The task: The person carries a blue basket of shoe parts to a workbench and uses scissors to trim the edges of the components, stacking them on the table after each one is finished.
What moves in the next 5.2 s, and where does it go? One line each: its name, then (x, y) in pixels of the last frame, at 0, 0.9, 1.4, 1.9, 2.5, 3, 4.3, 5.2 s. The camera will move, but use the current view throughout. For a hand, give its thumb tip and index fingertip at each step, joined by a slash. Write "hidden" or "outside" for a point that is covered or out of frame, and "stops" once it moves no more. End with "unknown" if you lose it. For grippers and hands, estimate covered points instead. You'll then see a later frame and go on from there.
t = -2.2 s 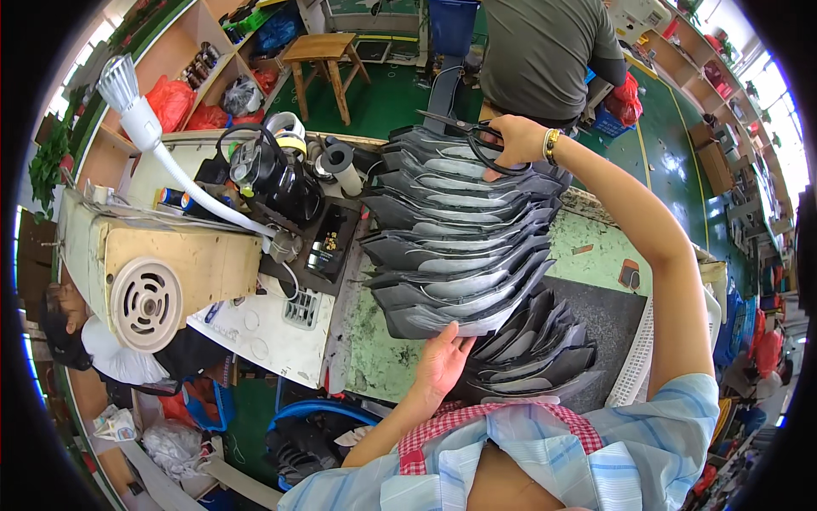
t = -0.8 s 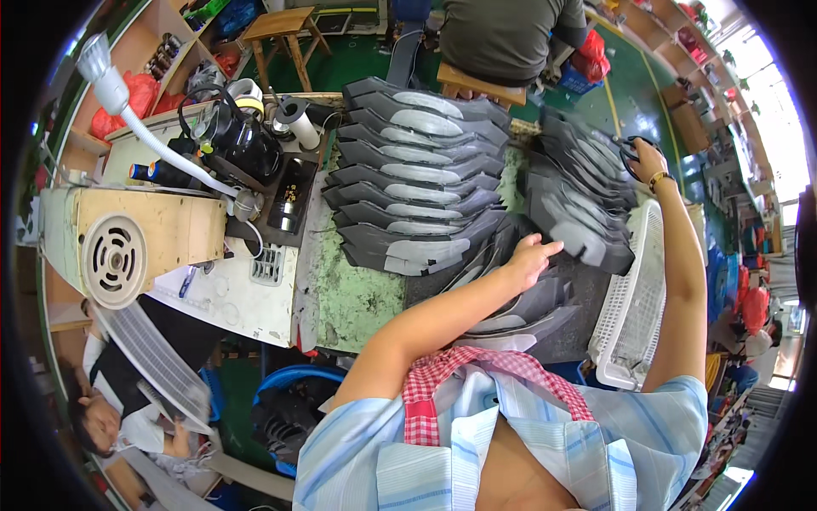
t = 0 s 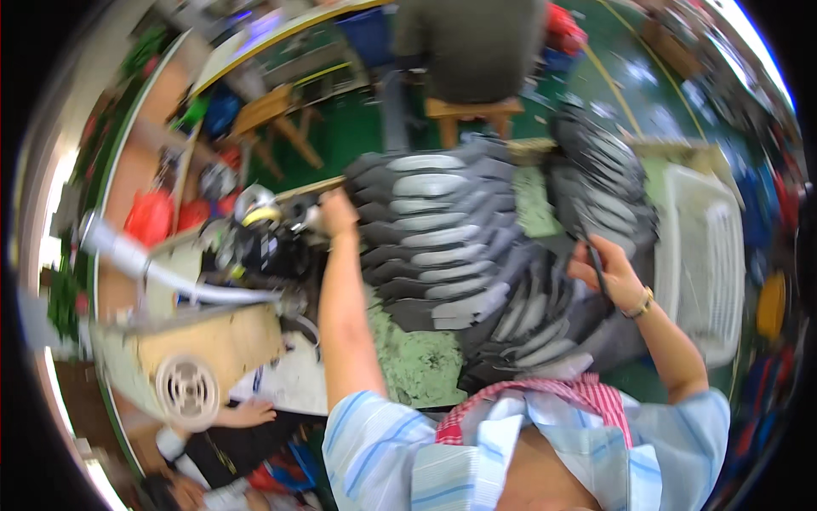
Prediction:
black-handled scissors: (591, 249) (527, 300) (470, 285) (501, 256) (484, 343) (501, 282) (451, 304) (487, 236)
thin white tape strand: (329, 215) (470, 367) (462, 327) (454, 302) (419, 301) (414, 341) (358, 262) (346, 241)
left hand: (339, 195)/(337, 192) (460, 364)/(455, 363) (460, 328)/(457, 328) (442, 308)/(439, 309) (409, 299)/(398, 294) (477, 332)/(466, 325) (396, 285)/(390, 279) (404, 262)/(390, 261)
right hand: (572, 268)/(580, 261) (519, 346)/(525, 329) (474, 321)/(479, 297) (503, 274)/(507, 266) (473, 336)/(501, 366) (489, 335)/(498, 315) (438, 297)/(465, 324) (480, 264)/(498, 251)

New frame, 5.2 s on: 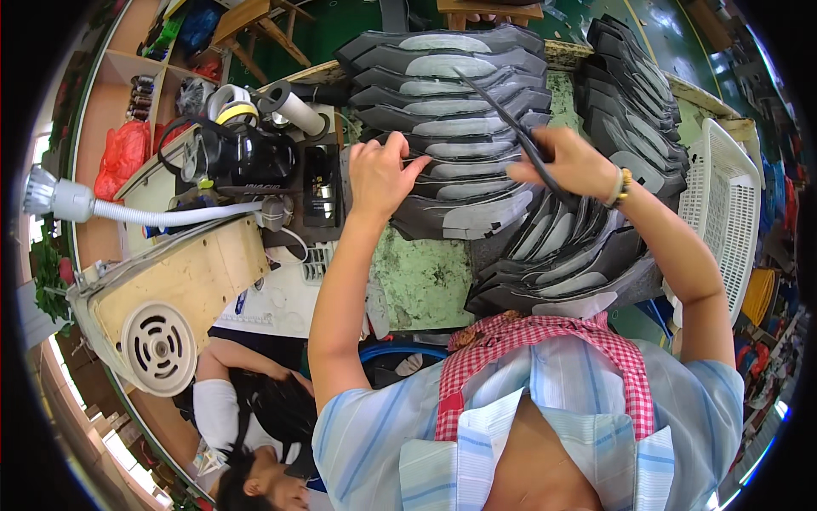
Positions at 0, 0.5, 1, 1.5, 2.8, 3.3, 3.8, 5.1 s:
black-handled scissors: (523, 138) (495, 179) (519, 99) (471, 178) (470, 152) (519, 79) (504, 72) (515, 46)
thin white tape strand: (347, 130) (363, 170) (450, 145) (403, 140) (394, 115) (377, 122) (430, 108) (444, 91)
left hand: (416, 158)/(400, 156) (441, 195)/(433, 189) (430, 153)/(415, 147) (393, 146)/(383, 134) (380, 119)/(369, 108) (475, 144)/(457, 131) (397, 116)/(385, 105) (426, 95)/(415, 84)
right hand: (514, 170)/(533, 158) (491, 201)/(506, 217) (519, 131)/(536, 118) (458, 171)/(491, 212) (462, 134)/(488, 189) (496, 138)/(509, 116) (501, 104)/(508, 96) (501, 88)/(515, 76)

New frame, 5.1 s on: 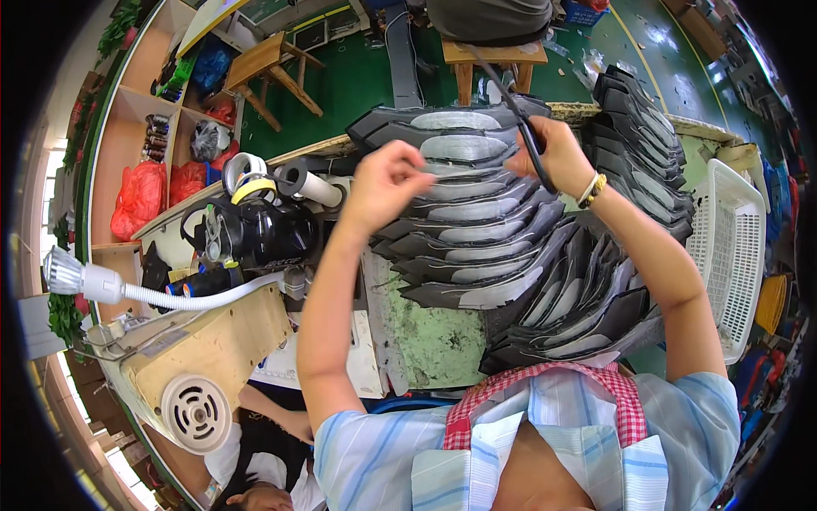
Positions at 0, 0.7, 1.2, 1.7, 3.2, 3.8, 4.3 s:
black-handled scissors: (521, 121) (451, 188) (535, 131) (504, 104) (506, 85) (443, 134) (439, 121)
thin white tape strand: (453, 175) (400, 155) (398, 195) (438, 131) (433, 115) (381, 116) (342, 164)
left hand: (436, 180)/(425, 170) (391, 155)/(381, 146) (496, 202)/(480, 185) (416, 131)/(401, 122) (404, 114)/(389, 108) (376, 121)/(364, 108) (434, 257)/(389, 217)
right hand: (508, 168)/(521, 153) (444, 166)/(466, 224) (504, 196)/(519, 172) (517, 125)/(529, 113) (511, 102)/(527, 96) (428, 124)/(461, 162) (446, 143)/(459, 111)

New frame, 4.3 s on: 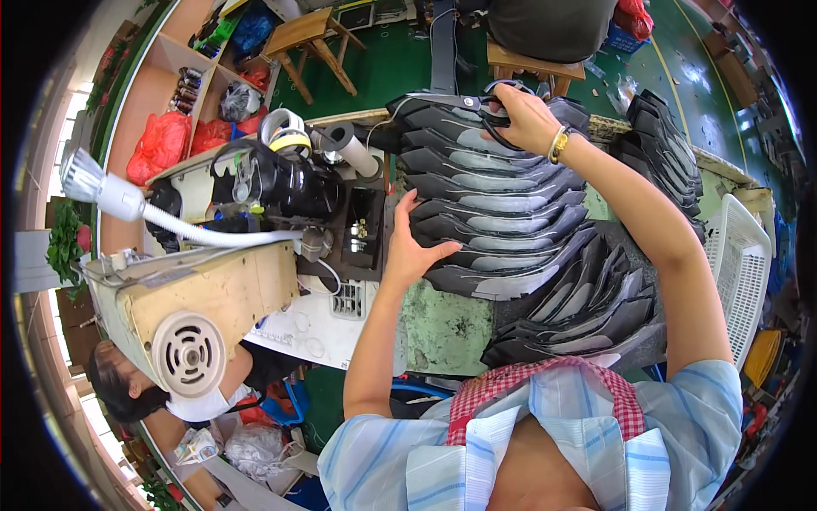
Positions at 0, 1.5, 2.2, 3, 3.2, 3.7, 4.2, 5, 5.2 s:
black-handled scissors: (483, 109) (525, 130) (703, 130) (612, 234) (722, 247) (772, 192) (560, 190) (578, 242) (580, 262)
small stack of black and grey shoe parts: (485, 143) (459, 168) (689, 184) (673, 196) (673, 196) (673, 196) hidden hidden hidden
small stack of black and grey shoe parts: (498, 243) (498, 243) (492, 221) (491, 229) (518, 239) (685, 195) stops
thin white tape strand: (380, 124) (380, 124) (380, 124) (380, 124) (380, 124) (380, 124) (365, 140) (480, 247) (443, 259)
left hand: (456, 238)/(419, 193) (428, 181)/(412, 156) (400, 185)/(395, 179) (435, 280)/(419, 270) (467, 278)/(446, 260) (610, 198)/(601, 170) (397, 147)/(383, 138) (549, 321)/(535, 299) (529, 304)/(529, 269)
right hand: (486, 131)/(502, 103) (509, 179)/(514, 115) (708, 153)/(706, 119) (616, 260)/(630, 229) (691, 268)/(707, 231) (773, 197)/(781, 187) (539, 207)/(549, 194) (558, 293)/(569, 270) (571, 312)/(584, 290)

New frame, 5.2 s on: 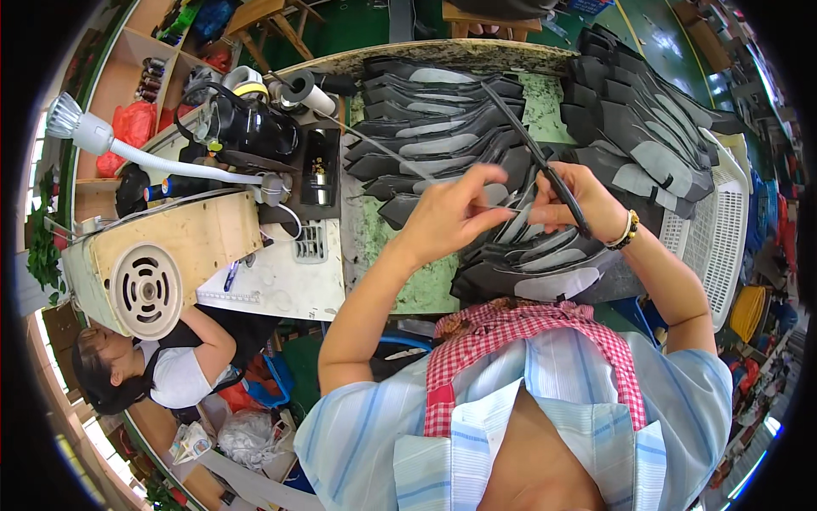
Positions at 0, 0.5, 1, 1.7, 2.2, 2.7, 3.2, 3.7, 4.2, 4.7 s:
black-handled scissors: (540, 160) (486, 154) (472, 219) (501, 143) (479, 124) (445, 184) (487, 128) (489, 143) (462, 158) (474, 97)
thin white tape strand: (396, 156) (435, 195) (413, 195) (376, 156) (429, 159) (333, 136) (440, 163) (348, 116) (352, 140) (418, 133)
left hand: (491, 205)/(487, 167) (428, 202)/(416, 198) (403, 199)/(393, 194) (446, 193)/(433, 188) (418, 164)/(402, 164) (383, 172)/(382, 166) (427, 171)/(411, 161) (395, 147)/(378, 145) (418, 182)/(408, 176) (401, 140)/(387, 132)
right hand: (538, 212)/(549, 192) (502, 172)/(507, 156) (453, 200)/(484, 245) (491, 176)/(506, 162) (495, 143)/(503, 126) (433, 177)/(461, 208) (476, 162)/(490, 149) (468, 144)/(493, 167) (446, 183)/(467, 192) (479, 123)/(493, 107)

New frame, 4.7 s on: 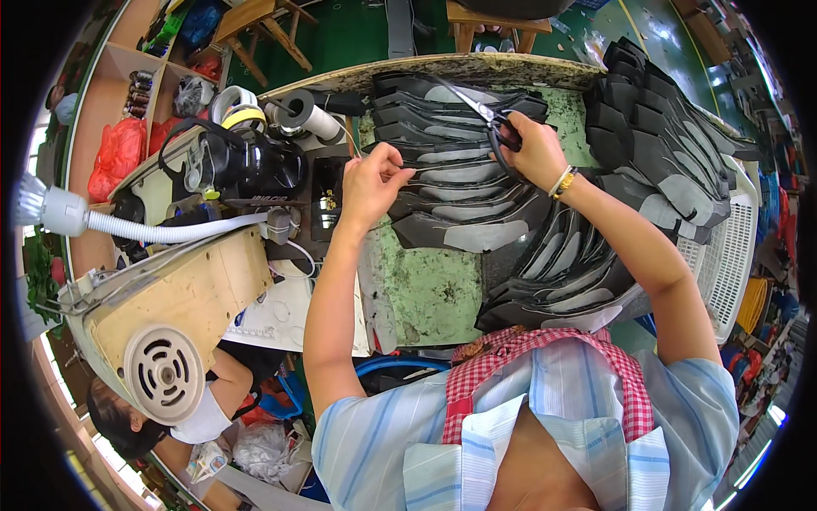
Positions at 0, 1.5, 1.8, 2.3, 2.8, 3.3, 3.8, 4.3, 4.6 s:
black-handled scissors: (493, 123) (527, 105) (500, 104) (464, 186) (514, 147) (524, 152) (560, 101) (499, 106) (490, 99)
thin white tape strand: (434, 166) (494, 176) (446, 146) (397, 146) (344, 147) (375, 164) (491, 147) (452, 128) (448, 116)
left hand: (415, 173)/(399, 166) (462, 194)/(445, 182) (417, 150)/(399, 145) (383, 145)/(374, 136) (423, 163)/(397, 136) (439, 155)/(435, 152) (459, 137)/(449, 124) (423, 130)/(418, 116) (422, 118)/(411, 101)
right hand: (499, 151)/(513, 134) (514, 143)/(533, 131) (504, 129)/(520, 116) (450, 158)/(475, 214) (504, 141)/(520, 180) (507, 200)/(522, 190) (529, 132)/(544, 124) (508, 130)/(515, 119) (509, 117)/(517, 98)

